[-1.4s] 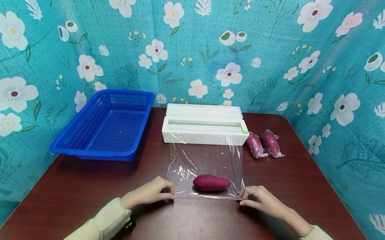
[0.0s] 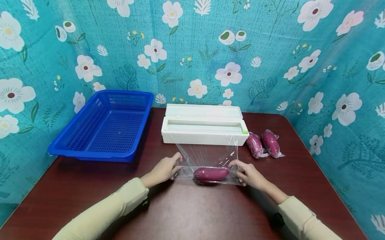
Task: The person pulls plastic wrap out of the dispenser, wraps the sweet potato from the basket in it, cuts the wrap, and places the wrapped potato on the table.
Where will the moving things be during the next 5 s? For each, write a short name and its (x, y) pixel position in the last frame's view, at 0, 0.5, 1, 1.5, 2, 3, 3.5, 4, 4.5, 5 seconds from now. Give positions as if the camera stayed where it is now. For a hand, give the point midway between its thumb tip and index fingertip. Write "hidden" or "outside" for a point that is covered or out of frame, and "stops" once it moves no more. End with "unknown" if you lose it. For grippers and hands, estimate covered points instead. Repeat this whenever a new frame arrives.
purple sweet potato: (211, 175) (211, 174) (211, 173) (210, 171) (210, 167) (211, 158) (209, 153) (209, 149) (208, 146) (207, 144)
sheet of clear plastic wrap: (208, 165) (208, 164) (207, 163) (208, 162) (208, 160) (210, 155) (209, 151) (209, 148) (208, 145) (206, 143)
left hand: (183, 167) (193, 176) (193, 175) (195, 170) (194, 166) (198, 161) (198, 156) (198, 151) (196, 150) (195, 148)
right hand: (236, 171) (232, 174) (230, 173) (230, 170) (227, 165) (224, 161) (224, 153) (221, 151) (222, 146) (221, 146)

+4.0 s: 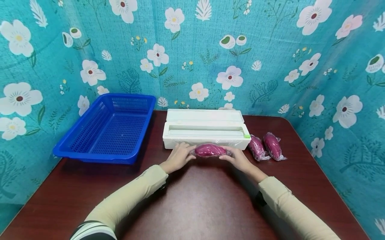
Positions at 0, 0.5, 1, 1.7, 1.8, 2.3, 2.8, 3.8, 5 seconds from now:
left hand: (200, 153) (198, 152) (196, 150) (196, 153) (196, 153) (195, 154) (196, 152) (224, 147) (251, 136)
right hand: (222, 153) (224, 148) (222, 148) (221, 153) (221, 154) (222, 155) (229, 149) (241, 140) (244, 143)

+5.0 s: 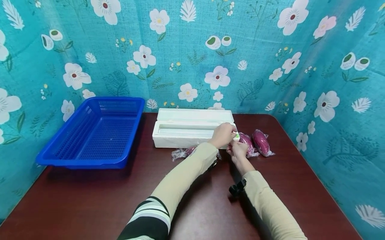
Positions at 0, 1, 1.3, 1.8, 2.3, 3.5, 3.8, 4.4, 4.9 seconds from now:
left hand: (239, 134) (236, 135) (235, 136) (234, 136) (235, 135) (217, 133) (201, 133) (179, 131) (158, 130)

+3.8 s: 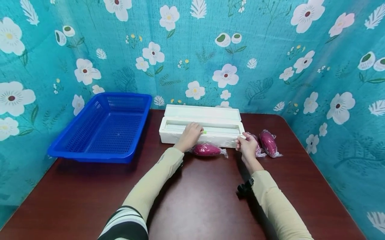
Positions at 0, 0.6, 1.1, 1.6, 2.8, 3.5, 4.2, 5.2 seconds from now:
left hand: (208, 132) (186, 129) (165, 127) (169, 126) (207, 150) (207, 154) (205, 149) (202, 155)
right hand: (243, 135) (244, 135) (243, 136) (248, 131) (228, 147) (218, 155) (220, 153) (220, 158)

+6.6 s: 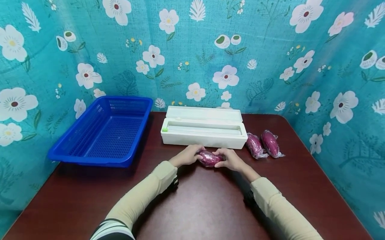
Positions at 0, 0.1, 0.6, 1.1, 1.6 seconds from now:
purple sweet potato: (210, 159) (210, 159) (213, 162) (234, 162) hidden
sheet of clear plastic wrap: (210, 159) (210, 159) (213, 162) (234, 162) hidden
right hand: (217, 161) (217, 161) (220, 165) (241, 166) unknown

